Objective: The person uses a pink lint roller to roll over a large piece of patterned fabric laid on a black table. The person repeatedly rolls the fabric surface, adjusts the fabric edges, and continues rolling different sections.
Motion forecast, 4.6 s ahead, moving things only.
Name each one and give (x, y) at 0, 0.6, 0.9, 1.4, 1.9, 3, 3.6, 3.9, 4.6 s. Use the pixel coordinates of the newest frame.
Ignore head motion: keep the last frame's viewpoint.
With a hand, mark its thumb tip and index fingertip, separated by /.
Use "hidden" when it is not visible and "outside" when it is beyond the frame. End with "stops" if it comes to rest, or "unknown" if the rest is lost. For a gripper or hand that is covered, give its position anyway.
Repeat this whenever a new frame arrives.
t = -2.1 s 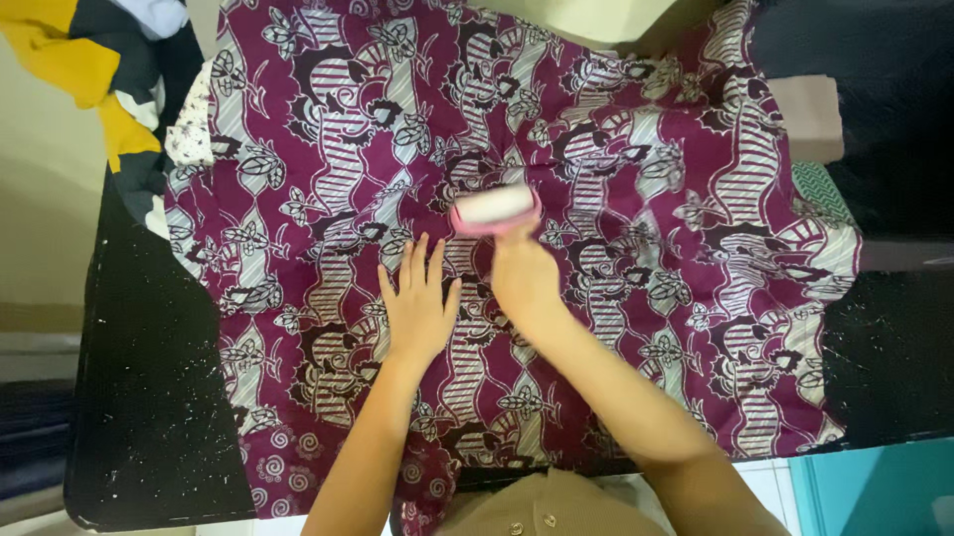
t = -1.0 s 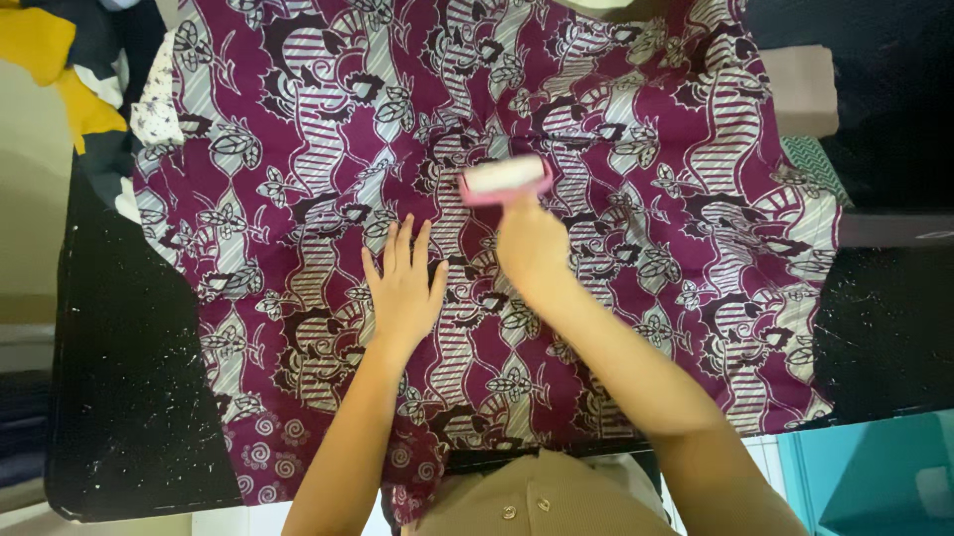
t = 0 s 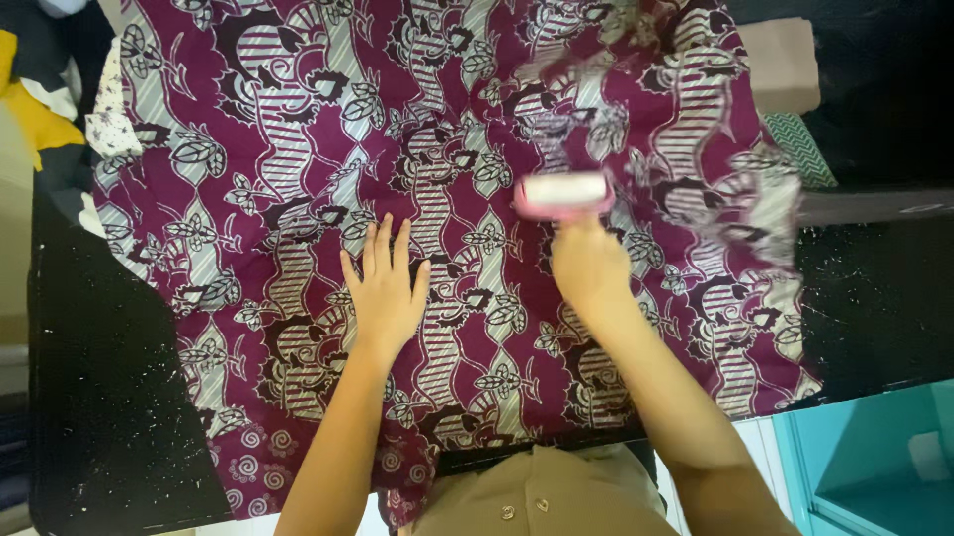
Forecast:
pink lint roller: (565, 204) (595, 288) (588, 252) (581, 193) (693, 368) (732, 352) (506, 354) (666, 357) (305, 377)
maroon batik patterned shirt: (455, 164) (442, 169) (444, 170) (446, 173) (449, 173) (444, 178) (431, 183) (427, 192) (416, 205)
left hand: (426, 264)/(403, 222) (426, 264)/(404, 221) (425, 263)/(403, 221) (428, 264)/(407, 221) (429, 263)/(406, 219) (424, 261)/(401, 219) (365, 293)/(350, 245) (226, 341)/(188, 306) (210, 345)/(179, 313)
right hand: (567, 233)/(575, 226) (597, 313)/(623, 320) (591, 277)/(611, 283) (584, 221)/(603, 232) (708, 380)/(713, 392) (741, 353)/(756, 371) (533, 365)/(559, 364) (674, 359)/(690, 372) (316, 386)/(360, 382)

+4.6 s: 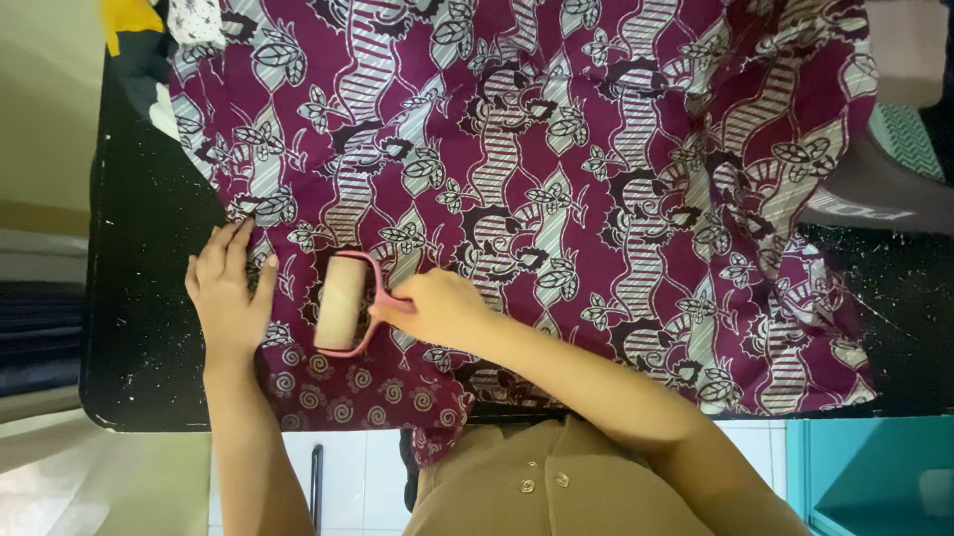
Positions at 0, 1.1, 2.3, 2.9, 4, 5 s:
pink lint roller: (365, 305) (336, 302) (453, 204) (456, 189) (598, 159) (616, 155)
maroon batik patterned shirt: (499, 149) (499, 159) (498, 160) (508, 155) stops
left hand: (274, 259)/(250, 223) (266, 270)/(259, 234) (261, 271)/(256, 235) (404, 201)/(394, 154) (499, 179)/(482, 132) (502, 179)/(484, 130)
right hand: (376, 315)/(416, 320) (346, 298)/(366, 282) (460, 201)/(476, 206) (470, 188)/(482, 188) (578, 207)/(597, 158) (613, 197)/(603, 158)

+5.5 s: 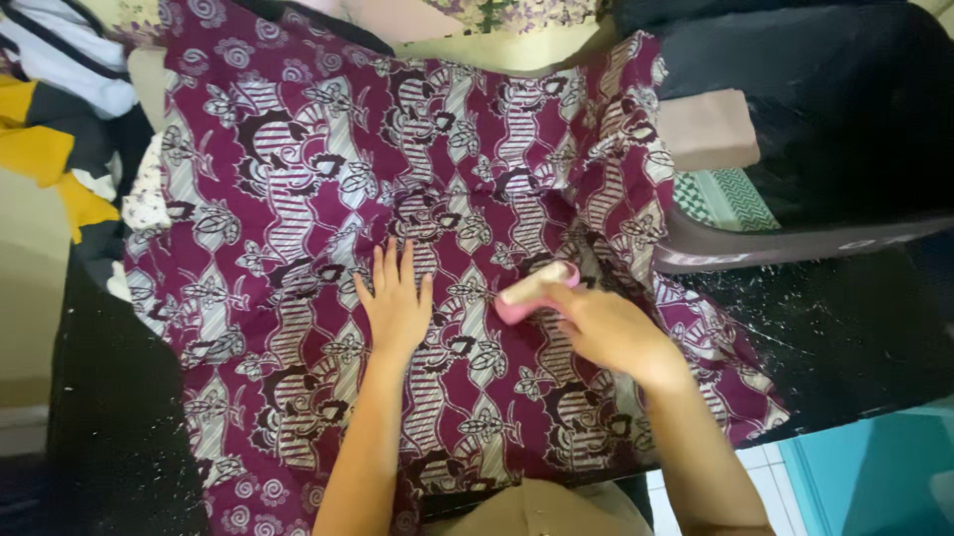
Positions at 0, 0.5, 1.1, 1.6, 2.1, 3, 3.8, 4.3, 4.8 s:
pink lint roller: (544, 296) (628, 326) (489, 302) (395, 310) (181, 381) (102, 420) (105, 409) stops
maroon batik patterned shirt: (432, 246) (422, 242) (434, 254) (434, 254) (400, 269) (396, 265) (407, 248) (413, 257) (440, 269)
left hand: (427, 277)/(405, 241) (421, 275)/(401, 238) (524, 347)/(517, 325) (423, 348)/(413, 340) (207, 407)/(194, 403) (123, 445)/(64, 453) (291, 376)/(264, 354) (232, 186)/(158, 163) (153, 166)/(142, 163)
right hand: (567, 324)/(546, 284) (650, 347)/(658, 319) (526, 350)/(517, 312) (430, 386)/(419, 321) (396, 384)/(391, 337) (392, 387)/(388, 342) (635, 270)/(670, 248) (623, 140)/(668, 100) (728, 97)/(707, 84)

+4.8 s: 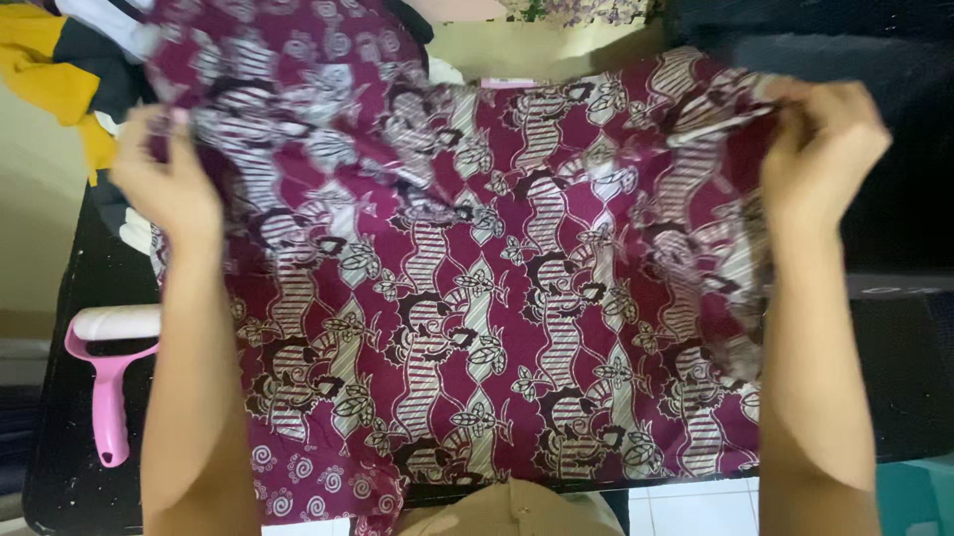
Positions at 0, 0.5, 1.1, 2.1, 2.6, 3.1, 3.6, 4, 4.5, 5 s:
maroon batik patterned shirt: (462, 261) (463, 257) (459, 249) (474, 236) (452, 178) (462, 180) (469, 192) (473, 191) (476, 192) (477, 199)
left hand: (181, 116)/(171, 111) (161, 131)/(130, 120) (240, 393)/(215, 400) (144, 273)/(154, 261) (107, 209)/(107, 197) (171, 292)/(167, 297) (73, 255)/(99, 286) (149, 320)/(148, 334) (192, 334)/(192, 354) (149, 339)/(170, 349)
right hand: (794, 121)/(775, 105) (832, 118)/(815, 83) (732, 336)/(767, 342) (902, 255)/(888, 246) (824, 221)/(849, 212) (790, 250)/(802, 255) (843, 176)/(859, 175) (791, 218)/(841, 207) (725, 281)/(747, 263) (810, 267)/(840, 266)

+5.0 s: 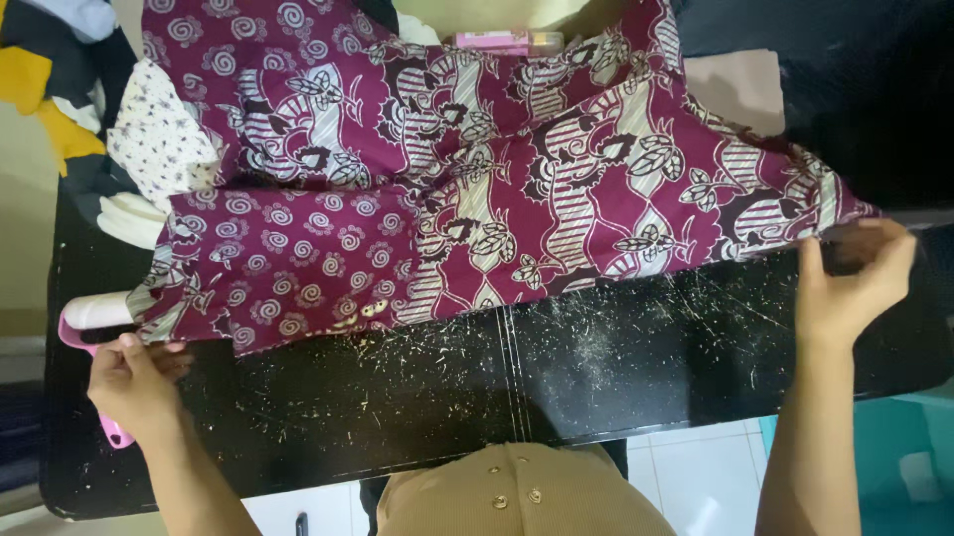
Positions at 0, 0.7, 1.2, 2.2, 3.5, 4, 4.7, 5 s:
maroon batik patterned shirt: (462, 179) (456, 188) (458, 187) (418, 178) (489, 226) (481, 242) (469, 263) (467, 262)
left hand: (127, 334)/(152, 343) (62, 338)/(104, 332) (182, 335)/(178, 345) outside (223, 358)/(184, 361) (205, 379)/(166, 386) (211, 393)/(147, 395) (354, 319)/(321, 275)
right hand: (807, 242)/(838, 241) (887, 248)/(875, 243) (739, 276)/(752, 254) (803, 182)/(806, 148) (862, 272)/(869, 256) (807, 313)/(824, 296) (767, 318)/(784, 312) (760, 309)/(796, 305)

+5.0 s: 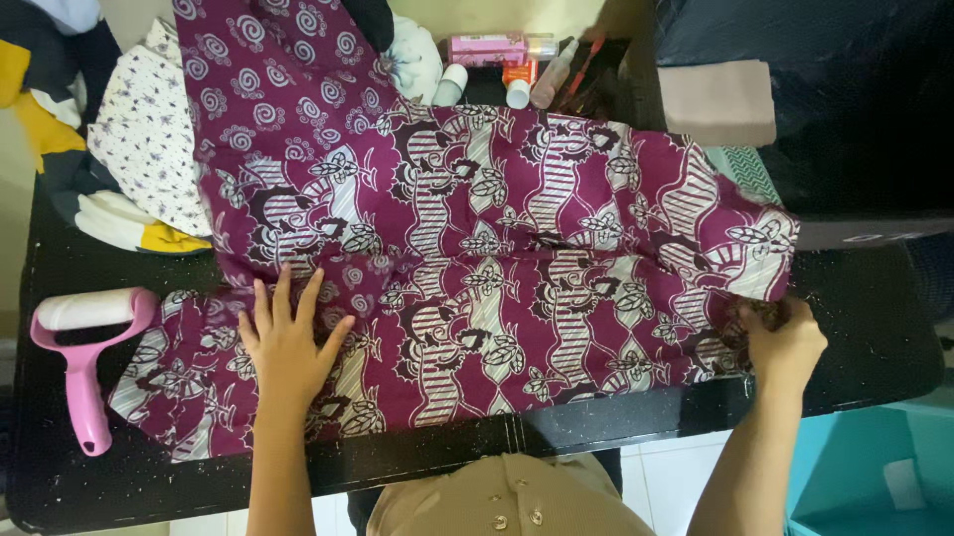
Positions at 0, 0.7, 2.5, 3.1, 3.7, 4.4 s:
maroon batik patterned shirt: (462, 265) (474, 259) (444, 251) (443, 258) (455, 253) (446, 251)
left hand: (349, 321)/(317, 277) (289, 181)/(207, 163) (367, 259)/(360, 237) (373, 265)/(361, 224) (270, 276)/(239, 238) (268, 282)/(243, 251)
right hand: (745, 313)/(779, 309) (818, 185)/(857, 186) (521, 249)/(520, 223) (493, 263)/(500, 213) (377, 295)/(377, 230) (400, 297)/(404, 240)

